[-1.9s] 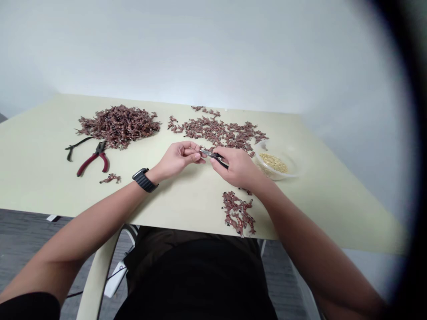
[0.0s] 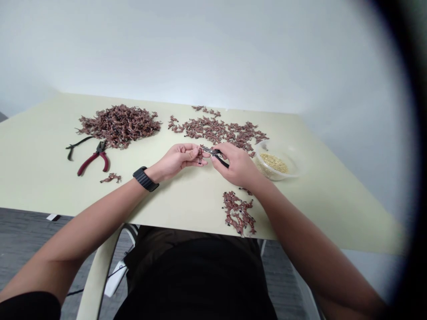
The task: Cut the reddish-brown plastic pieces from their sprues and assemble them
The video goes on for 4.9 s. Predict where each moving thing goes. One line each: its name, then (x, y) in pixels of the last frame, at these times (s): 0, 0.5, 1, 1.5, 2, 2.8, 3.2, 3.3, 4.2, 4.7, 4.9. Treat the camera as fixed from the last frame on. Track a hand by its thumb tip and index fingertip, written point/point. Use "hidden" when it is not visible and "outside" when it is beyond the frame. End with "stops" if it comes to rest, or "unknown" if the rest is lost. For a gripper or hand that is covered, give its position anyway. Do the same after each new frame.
small reddish-brown plastic piece: (201, 154) (200, 148) (201, 149) (201, 153) (202, 147) stops
left hand: (202, 151)/(198, 156) (203, 151)/(198, 147) (203, 149)/(201, 148) (203, 149)/(201, 155) (207, 153)/(200, 146) (205, 149)/(204, 151) (203, 148)/(203, 150) (203, 149)/(203, 151) (200, 150)/(203, 147) (204, 149)/(206, 151) (204, 151)/(207, 149)
right hand: (213, 158)/(212, 154) (206, 155)/(209, 165) (212, 155)/(212, 156) (213, 158)/(211, 156) (209, 154)/(212, 163) (210, 158)/(209, 155) (209, 159)/(210, 155) (209, 159)/(210, 156) (209, 158)/(212, 161) (209, 158)/(213, 160) (210, 155)/(215, 165)

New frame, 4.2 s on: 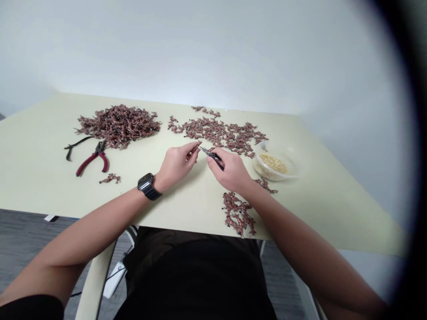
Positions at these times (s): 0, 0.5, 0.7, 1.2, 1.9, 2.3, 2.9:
left hand: (200, 151)/(203, 148) (204, 150)/(206, 152) (203, 152)/(207, 150) (202, 149)/(205, 152) (201, 149)/(203, 156) (202, 150)/(203, 157) (210, 154)/(206, 156)
right hand: (208, 159)/(212, 162) (209, 159)/(213, 161) (210, 156)/(214, 166) (213, 157)/(214, 158) (213, 158)/(212, 153) (213, 159)/(212, 153) (208, 155)/(208, 164)

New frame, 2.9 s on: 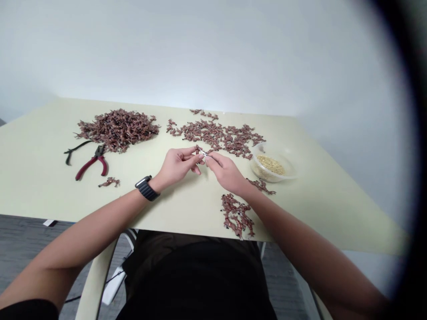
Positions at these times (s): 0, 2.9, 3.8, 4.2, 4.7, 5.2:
black-handled pliers: (207, 156) (211, 174) stops
small reddish-brown plastic piece: (199, 151) (183, 139) (207, 155) stops
left hand: (207, 156)/(204, 158) (190, 144)/(189, 146) (212, 159)/(215, 165) (214, 162)/(211, 171) (210, 163)/(207, 171) (210, 162)/(206, 173)
right hand: (206, 157)/(206, 166) (262, 149)/(263, 152) (218, 153)/(217, 156) (214, 158)/(214, 161) (211, 159)/(210, 162) (208, 157)/(209, 161)

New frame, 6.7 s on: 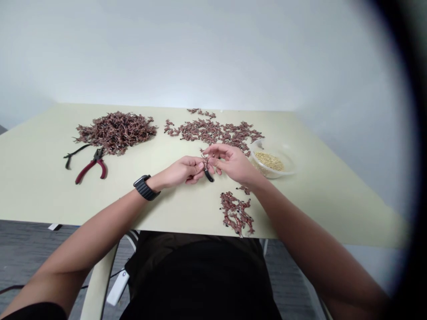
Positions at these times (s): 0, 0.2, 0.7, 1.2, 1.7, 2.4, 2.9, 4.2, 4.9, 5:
small reddish-brown plastic piece: (206, 163) (205, 158) (202, 154) (203, 154) (203, 154) (203, 153) (199, 153) (200, 155) (203, 153) (203, 152)
left hand: (209, 164)/(205, 175) (209, 162)/(208, 170) (205, 156)/(205, 169) (204, 155)/(204, 168) (205, 153)/(205, 165) (205, 152)/(204, 164) (199, 147)/(203, 157) (202, 149)/(206, 160) (207, 148)/(206, 156) (207, 148)/(206, 157)
right hand: (207, 160)/(205, 155) (207, 160)/(209, 155) (251, 137)/(249, 140) (265, 158)/(260, 160) (267, 153)/(266, 156) (266, 155)/(267, 159) (216, 153)/(217, 158) stops

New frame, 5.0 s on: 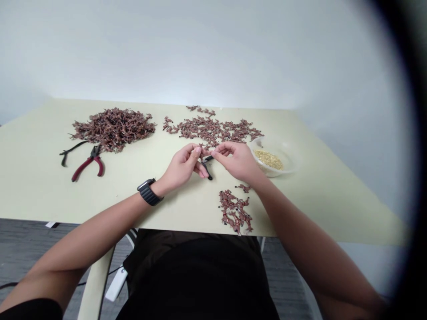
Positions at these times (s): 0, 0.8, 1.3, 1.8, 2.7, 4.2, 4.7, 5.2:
left hand: (206, 145)/(204, 155) (211, 154)/(205, 156) (212, 156)/(208, 155) (212, 155)/(215, 158) (212, 157)/(218, 156) (209, 162)/(213, 149) (210, 162)/(214, 151) (211, 161)/(217, 152)

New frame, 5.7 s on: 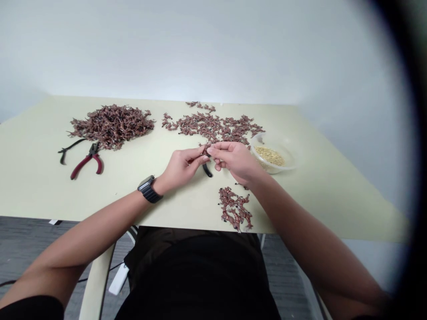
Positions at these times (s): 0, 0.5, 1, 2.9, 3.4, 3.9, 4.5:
black-handled pliers: (207, 168) (207, 168) (207, 168) (207, 168) (207, 168) (212, 152) (212, 143)
small reddish-brown plastic piece: (206, 151) (206, 152) (206, 152) (206, 152) (194, 140) (187, 136) (200, 149)
right hand: (206, 149)/(209, 155) (209, 151)/(210, 152) (205, 151)/(208, 155) (209, 154)/(211, 161) (208, 161)/(218, 167) (219, 156)/(220, 158) (225, 132)/(225, 146)

